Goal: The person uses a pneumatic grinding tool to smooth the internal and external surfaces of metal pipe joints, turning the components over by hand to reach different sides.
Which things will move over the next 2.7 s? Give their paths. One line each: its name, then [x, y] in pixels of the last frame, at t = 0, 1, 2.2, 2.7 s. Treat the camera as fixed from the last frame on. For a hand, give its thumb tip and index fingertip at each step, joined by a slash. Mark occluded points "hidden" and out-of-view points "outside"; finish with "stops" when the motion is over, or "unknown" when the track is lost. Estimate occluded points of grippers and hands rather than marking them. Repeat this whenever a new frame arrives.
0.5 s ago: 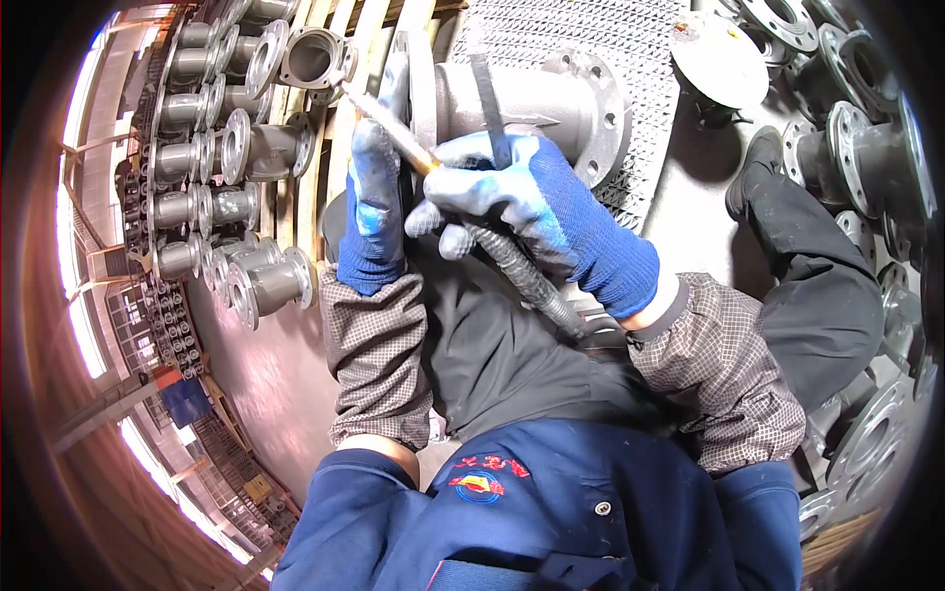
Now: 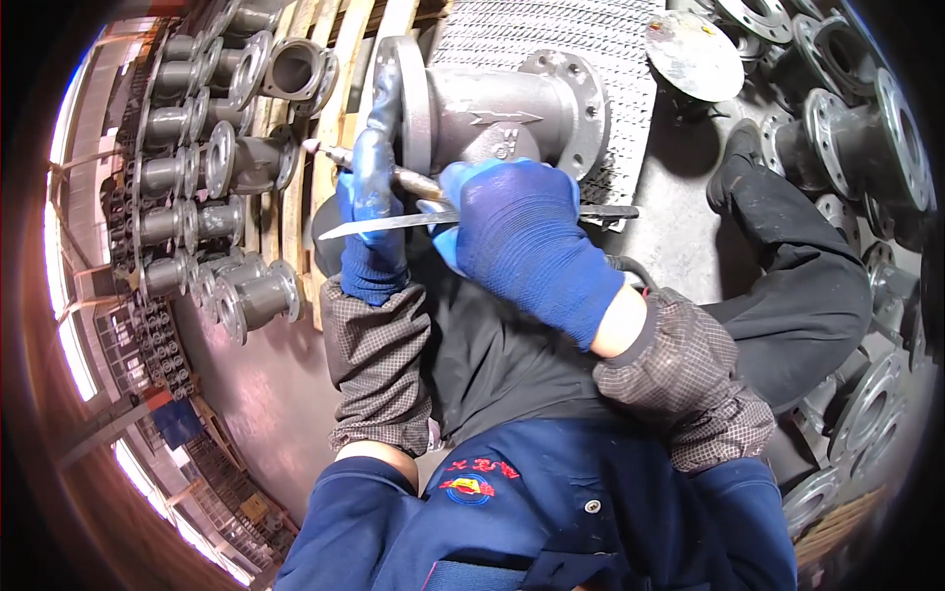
pneumatic grinder with hose: [402, 177] [675, 117] stops
thin flat metal scraper blade: [465, 217] [714, 127] [717, 115] [544, 144]
left hand: [375, 134]/[398, 94] [401, 147]/[368, 93] [411, 149]/[365, 96] [433, 143]/[385, 93]
right hand: [443, 206]/[463, 199] [718, 135]/[705, 142] [728, 132]/[712, 111] [583, 188]/[561, 145]

